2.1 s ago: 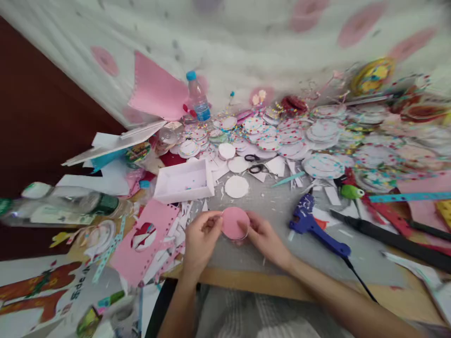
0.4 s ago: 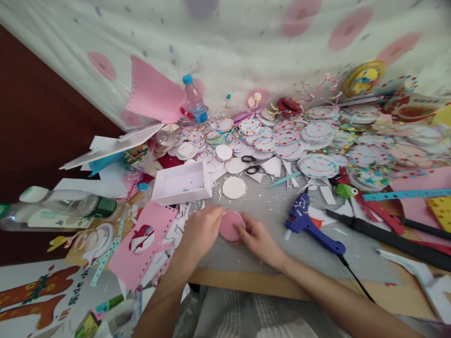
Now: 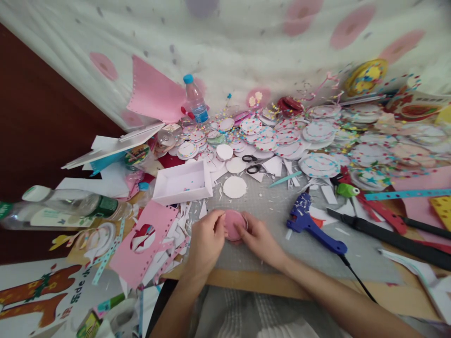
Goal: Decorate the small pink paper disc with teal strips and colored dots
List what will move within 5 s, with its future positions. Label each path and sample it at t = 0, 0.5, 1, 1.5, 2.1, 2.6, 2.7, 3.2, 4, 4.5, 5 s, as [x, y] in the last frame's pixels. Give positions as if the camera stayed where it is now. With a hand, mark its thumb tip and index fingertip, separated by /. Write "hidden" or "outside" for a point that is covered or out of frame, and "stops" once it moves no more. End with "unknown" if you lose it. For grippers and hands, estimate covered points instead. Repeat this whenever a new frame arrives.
small pink paper disc: [233, 225] [231, 228] [235, 230] [239, 232] [233, 227] [234, 225] [234, 225] [235, 225] [232, 238] [234, 234] [234, 232]
left hand: [223, 217]/[228, 215] [200, 234]/[222, 234] [221, 234]/[231, 240] [226, 238]/[236, 235] [233, 235]/[238, 235] [237, 235]/[238, 238] [237, 233]/[239, 238] [236, 226]/[239, 232] [247, 265]/[234, 214] [247, 257]/[235, 211] [248, 256]/[233, 208]
right hand: [233, 223]/[235, 230] [232, 225]/[233, 231] [244, 224]/[244, 212] [252, 221]/[256, 221] [241, 237]/[246, 242] [242, 238]/[247, 243] [241, 238]/[247, 243] [241, 239]/[244, 244] [261, 235]/[258, 238] [255, 254]/[246, 249] [252, 248]/[243, 245]

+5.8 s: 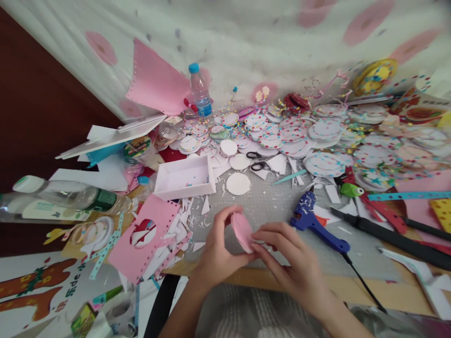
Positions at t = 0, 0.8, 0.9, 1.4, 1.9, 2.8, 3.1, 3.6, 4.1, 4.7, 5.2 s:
small pink paper disc: [243, 232] [249, 235] [249, 236] [252, 240] [245, 246] [247, 243] [249, 243] [250, 241] [249, 234] [252, 237] [253, 239]
left hand: [257, 250]/[237, 207] [262, 255]/[243, 214] [263, 257]/[245, 216] [264, 264]/[246, 219] [247, 271]/[249, 223] [250, 264]/[250, 223] [255, 265]/[250, 223] [258, 265]/[250, 221] [230, 244]/[237, 211] [247, 227]/[250, 223] [244, 227]/[251, 227]
right hand: [259, 247]/[253, 240] [262, 245]/[256, 246] [263, 245]/[259, 248] [263, 245]/[257, 247] [262, 255]/[263, 212] [256, 259]/[253, 223] [256, 256]/[252, 224] [260, 253]/[257, 227] [258, 260]/[251, 222] [261, 228]/[256, 226] [256, 228]/[258, 236]

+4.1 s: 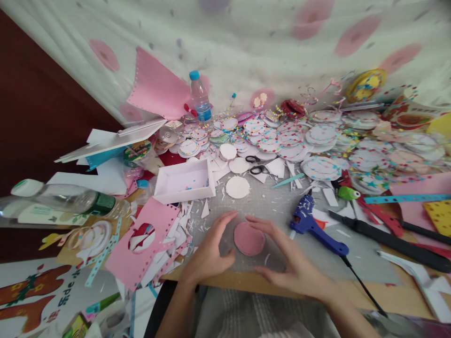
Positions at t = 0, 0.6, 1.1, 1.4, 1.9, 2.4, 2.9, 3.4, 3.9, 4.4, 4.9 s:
small pink paper disc: [249, 238] [252, 241] [253, 243] [252, 244] [249, 240] [245, 235] [245, 239] [244, 235] [242, 230] [241, 230] [244, 237]
left hand: [230, 248]/[237, 214] [246, 231]/[250, 227] [244, 231]/[251, 231] [242, 229]/[250, 232] [239, 227]/[241, 236] [245, 230]/[244, 243] [234, 226]/[238, 228] [241, 245]/[246, 248] [242, 241]/[244, 244] [245, 241]/[241, 242] [206, 229]/[215, 226]
right hand: [259, 264]/[251, 226] [261, 231]/[256, 229] [256, 231]/[257, 239] [256, 234]/[255, 240] [258, 231]/[258, 241] [257, 231]/[257, 239] [252, 231]/[256, 237] [255, 229]/[257, 237] [255, 231]/[255, 236] [253, 233]/[252, 238] [265, 232]/[262, 238]

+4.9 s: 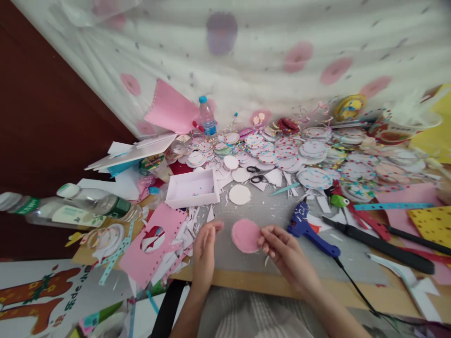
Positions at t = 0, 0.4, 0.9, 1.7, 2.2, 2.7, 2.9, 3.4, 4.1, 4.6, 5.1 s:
small pink paper disc: [247, 236] [254, 252] [256, 286] [250, 215] stops
white box of colored dots: [192, 188] [192, 188] [192, 188] [192, 188] [193, 189] [197, 202] [178, 210] [230, 231] [250, 230] [250, 223] [248, 224]
teal tweezers: [285, 189] [285, 189] [285, 189] [285, 189] [275, 186] [261, 182] [256, 184] [263, 208] [292, 221] [292, 212] [288, 210]
black smartphone: hidden hidden hidden hidden hidden [174, 175] [174, 175] [174, 175] [183, 191] [182, 193] [167, 190]
left hand: [213, 228]/[221, 227] [218, 262]/[218, 239] [263, 317]/[252, 257] [257, 230]/[246, 200] [195, 204]/[196, 191] [189, 212]/[199, 208] [167, 226]/[176, 219] [208, 240]/[219, 236] [192, 187]/[179, 178] [191, 191]/[179, 175] [179, 186]/[163, 166]
right hand: [264, 231]/[262, 238] [277, 248]/[274, 245] [297, 260]/[293, 256] [307, 201]/[297, 201] [281, 189]/[278, 194] [265, 188]/[261, 185] [252, 194]/[252, 189] [248, 218]/[248, 212] [270, 226]/[277, 231] [271, 215]/[271, 214] [266, 211]/[268, 209]

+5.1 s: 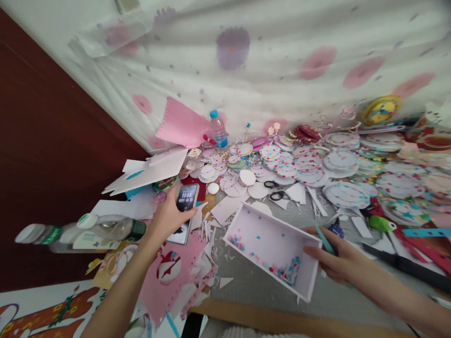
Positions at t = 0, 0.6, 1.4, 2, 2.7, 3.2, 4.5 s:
white box of colored dots: [273, 249] [232, 210] [231, 206] [227, 211] [224, 210] [225, 206] [218, 202]
teal tweezers: [325, 240] [265, 204] [278, 214] hidden hidden [273, 204] [330, 233]
black smartphone: [184, 212] [187, 220] stops
left hand: [195, 207]/[178, 186] [193, 210]/[181, 203] [244, 235]/[250, 229] [242, 240]/[246, 233] [243, 237]/[246, 229] [238, 233]/[242, 230] [232, 230]/[232, 223]
right hand: [299, 243]/[297, 234] [252, 207]/[258, 208] [270, 217]/[268, 215] [243, 222]/[243, 226] [241, 214]/[241, 220] [266, 205]/[265, 206] [322, 235]/[318, 233]

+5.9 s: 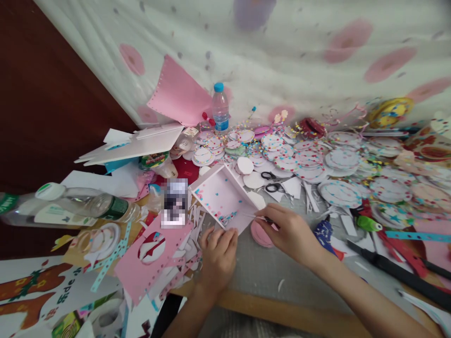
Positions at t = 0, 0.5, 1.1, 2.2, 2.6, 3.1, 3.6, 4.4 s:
white box of colored dots: [225, 200] [223, 199] [222, 199] [223, 199] [224, 199] [225, 199] [225, 199] [211, 190]
teal tweezers: [262, 218] hidden hidden hidden [257, 218] [261, 217] [272, 217] [371, 278]
left hand: [231, 241]/[241, 232] [232, 241]/[241, 232] [232, 240]/[241, 233] [231, 240]/[242, 232] [232, 241]/[242, 232] [232, 240]/[242, 232] [232, 240]/[243, 233] [215, 218]/[219, 213]
right hand: [260, 218]/[255, 220] [247, 216]/[246, 222] [248, 218]/[246, 223] [248, 216]/[247, 222] [253, 216]/[252, 221] [259, 216]/[257, 220] [260, 215]/[262, 219] [359, 272]/[361, 271]

